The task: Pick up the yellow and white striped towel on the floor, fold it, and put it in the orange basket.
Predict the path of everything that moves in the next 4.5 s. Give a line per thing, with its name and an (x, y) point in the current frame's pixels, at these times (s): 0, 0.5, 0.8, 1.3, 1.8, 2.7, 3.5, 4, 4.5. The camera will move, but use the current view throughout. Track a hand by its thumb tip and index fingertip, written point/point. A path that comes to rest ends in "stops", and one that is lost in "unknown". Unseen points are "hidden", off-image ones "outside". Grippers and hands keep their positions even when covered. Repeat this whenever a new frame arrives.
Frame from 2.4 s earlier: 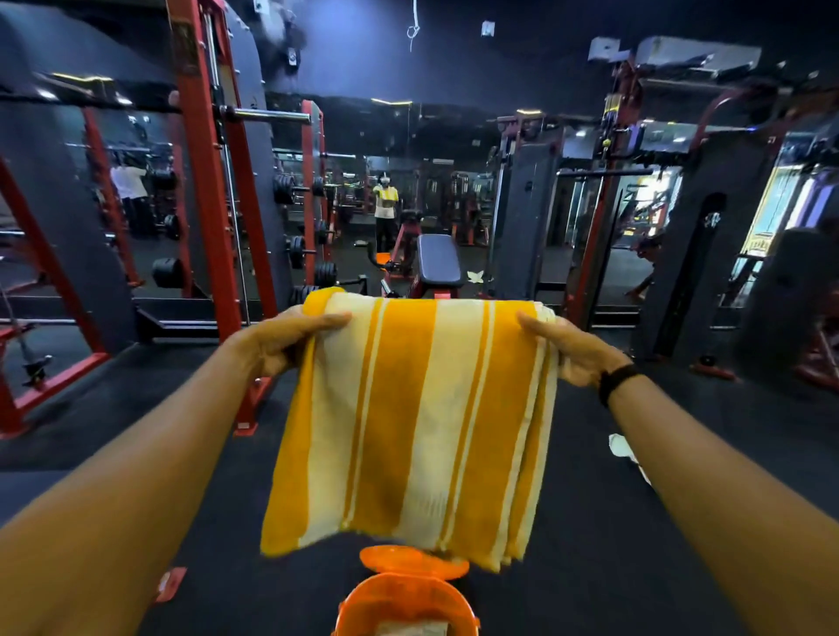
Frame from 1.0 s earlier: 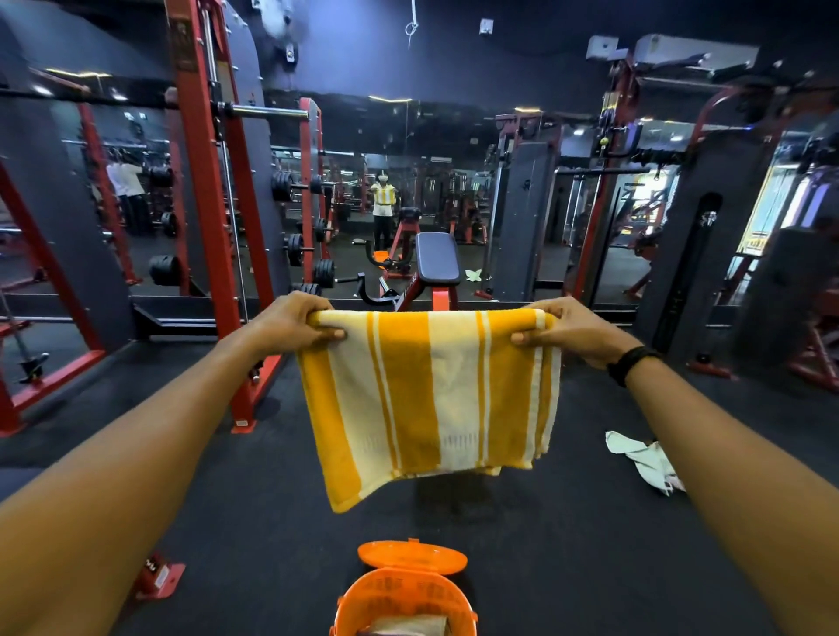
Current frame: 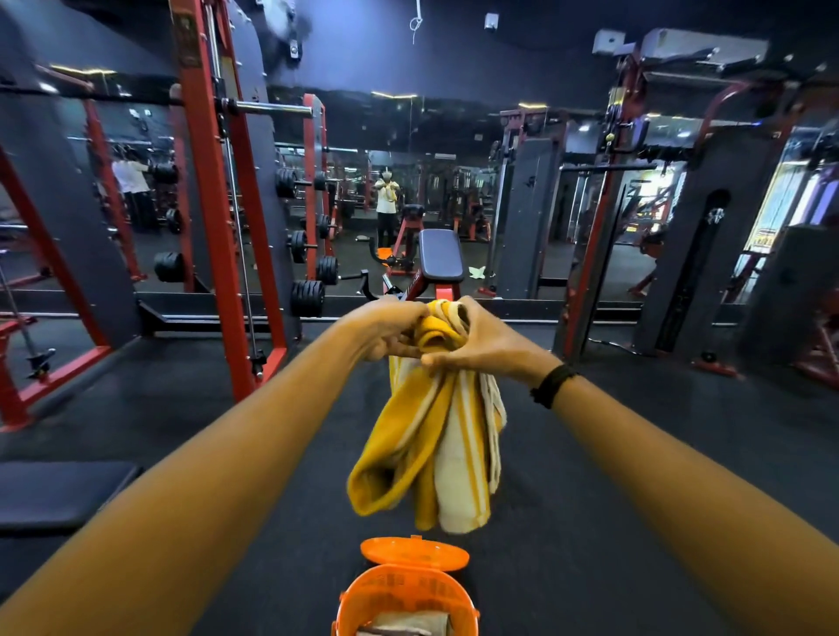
yellow and white striped towel: (433, 426) (459, 390) (449, 350) (442, 308) (453, 293) (490, 457) (435, 548) (407, 610) outside
left hand: (433, 314)/(436, 327) (447, 300)/(426, 281) (428, 260)/(399, 255) (375, 252)/(347, 276) (374, 269)/(359, 283) (366, 386)/(361, 398) (365, 553)/(364, 552) (378, 623)/(375, 620) outside/(392, 617)
right hand: (429, 355)/(444, 323) (470, 313)/(480, 278) (484, 379)/(498, 319) (439, 391)/(480, 326) (523, 359)/(483, 349) (500, 418)/(509, 390) (446, 543)/(452, 520) (434, 622)/(434, 602) outside/(429, 627)

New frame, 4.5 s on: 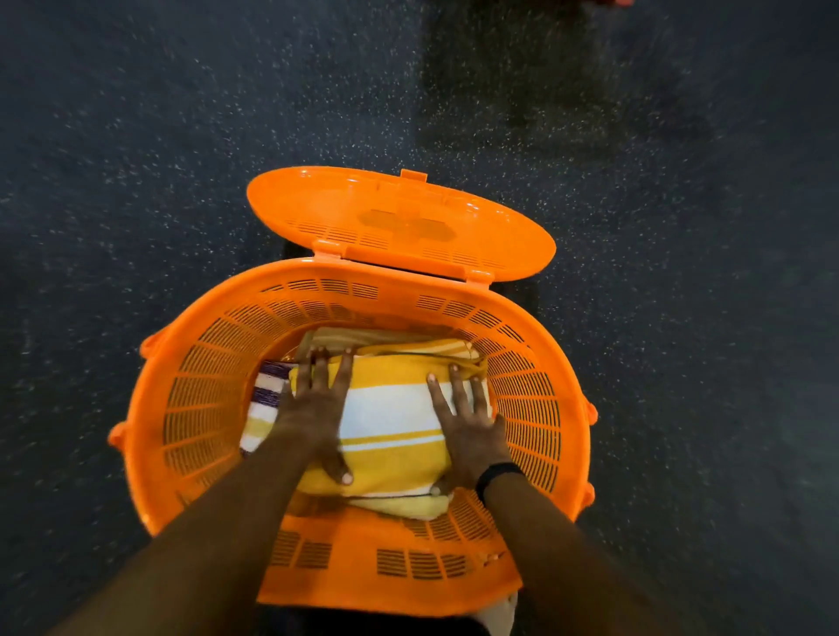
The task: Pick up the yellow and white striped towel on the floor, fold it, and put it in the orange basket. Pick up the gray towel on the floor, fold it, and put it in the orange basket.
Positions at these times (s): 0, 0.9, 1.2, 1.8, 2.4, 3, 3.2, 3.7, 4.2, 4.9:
yellow and white striped towel: (389, 422) (413, 571) (413, 571) hidden hidden hidden hidden hidden hidden hidden

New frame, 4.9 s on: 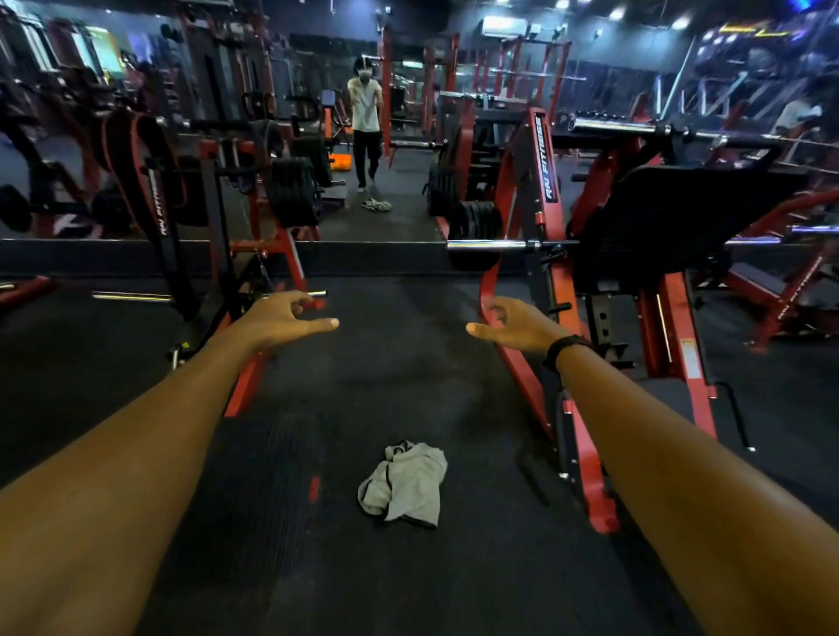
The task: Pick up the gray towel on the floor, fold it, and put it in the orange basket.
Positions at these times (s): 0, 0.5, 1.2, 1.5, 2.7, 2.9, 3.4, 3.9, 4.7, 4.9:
gray towel with black trim: (405, 484) (405, 484) (405, 484) (406, 479) (371, 328) (349, 280) (230, 243) outside hidden hidden
left hand: (342, 319)/(321, 300) (379, 301)/(360, 295) (369, 406)/(359, 406) (365, 463)/(356, 462) (297, 263)/(281, 258) (251, 206)/(220, 199) outside unknown
right hand: (467, 329)/(484, 306) (456, 301)/(465, 293) (418, 415)/(425, 412) (395, 483)/(396, 476) (364, 250)/(362, 252) (329, 194)/(331, 196) (92, 74)/(109, 76) unknown

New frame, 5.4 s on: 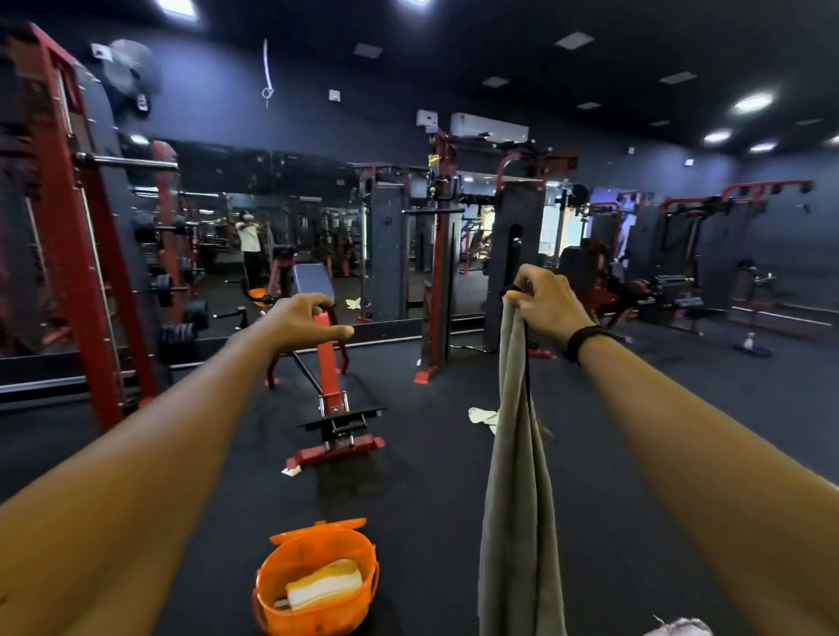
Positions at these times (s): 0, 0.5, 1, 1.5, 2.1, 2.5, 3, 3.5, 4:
gray towel with black trim: (520, 479) (365, 409) (314, 361) (292, 361) (313, 353) (290, 358) (272, 356) (264, 361) (278, 369)
left hand: (349, 330)/(331, 305) (299, 311)/(282, 295) (315, 266)/(315, 269) (292, 273)/(288, 273) (260, 291)/(262, 304) (270, 257)/(277, 266) (266, 246)/(273, 259) (238, 249)/(249, 252) (207, 301)/(203, 304)
right hand: (507, 292)/(518, 296) (385, 276)/(389, 277) (331, 260)/(333, 256) (305, 256)/(297, 256) (353, 225)/(351, 227) (330, 277)/(318, 274) (314, 301)/(285, 303) (271, 320)/(273, 323) (304, 298)/(308, 296)

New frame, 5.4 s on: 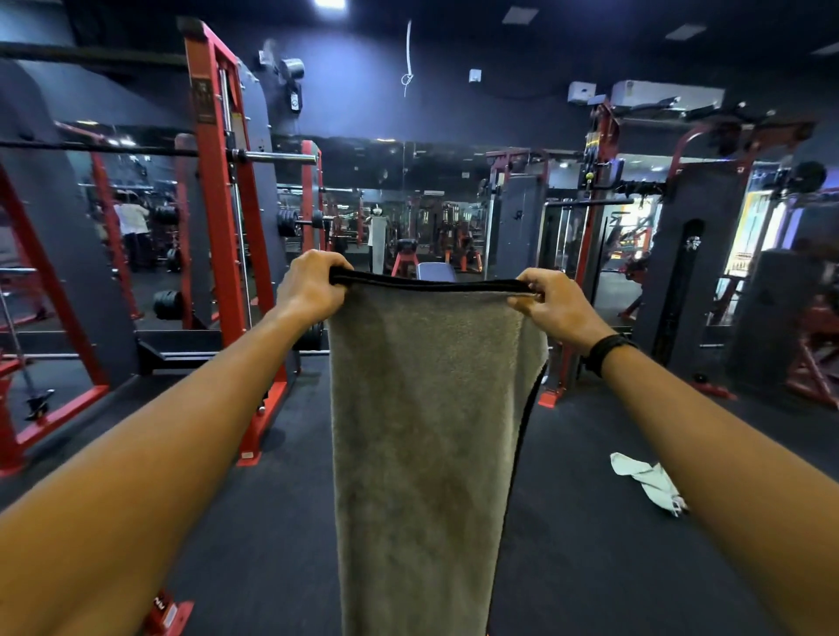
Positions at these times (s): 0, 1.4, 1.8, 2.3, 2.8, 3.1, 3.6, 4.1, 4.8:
gray towel with black trim: (426, 446) (429, 493) (420, 470) (399, 487) (436, 478) (443, 471) (412, 490) (420, 469) (420, 466)
left hand: (342, 286)/(352, 276) (369, 379)/(363, 384) (359, 349)/(360, 359) (356, 332)/(357, 321) (364, 336)/(364, 311) (379, 332)/(382, 311) (358, 318)/(347, 302) (349, 318)/(333, 290) (336, 308)/(326, 297)
right hand: (506, 300)/(513, 296) (486, 371)/(478, 366) (506, 339)/(489, 345) (489, 391)/(476, 373) (504, 312)/(506, 311) (504, 335)/(491, 324) (508, 348)/(501, 337) (505, 341)/(496, 324) (506, 329)/(512, 308)

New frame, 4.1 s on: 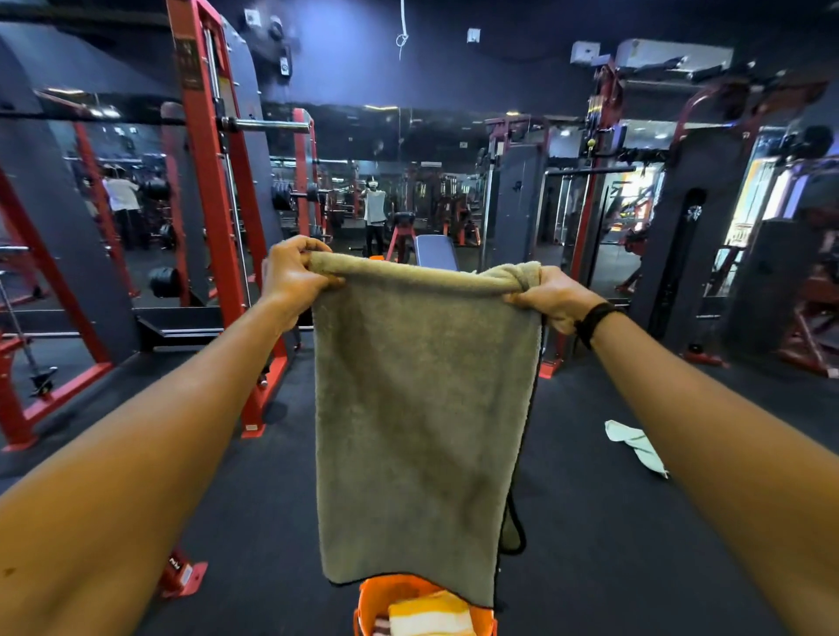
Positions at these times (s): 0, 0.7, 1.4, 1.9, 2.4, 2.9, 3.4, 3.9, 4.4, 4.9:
gray towel with black trim: (422, 426) (421, 424) (427, 363) (431, 426) (403, 384) (415, 357) (433, 395) (426, 404) (429, 395) (454, 398)
left hand: (349, 281)/(332, 253) (336, 271)/(326, 261) (384, 308)/(372, 290) (372, 335)/(362, 333) (361, 313)/(355, 302) (341, 294)/(339, 288) (351, 313)/(344, 301) (375, 311)/(361, 324) (446, 302)/(434, 309) (434, 294)/(417, 286)
right hand: (504, 302)/(495, 286) (505, 291)/(511, 271) (509, 283)/(496, 282) (503, 344)/(485, 338) (494, 302)/(483, 300) (484, 312)/(486, 292) (498, 315)/(510, 303) (468, 315)/(488, 323) (430, 338)/(437, 303) (444, 352)/(437, 308)

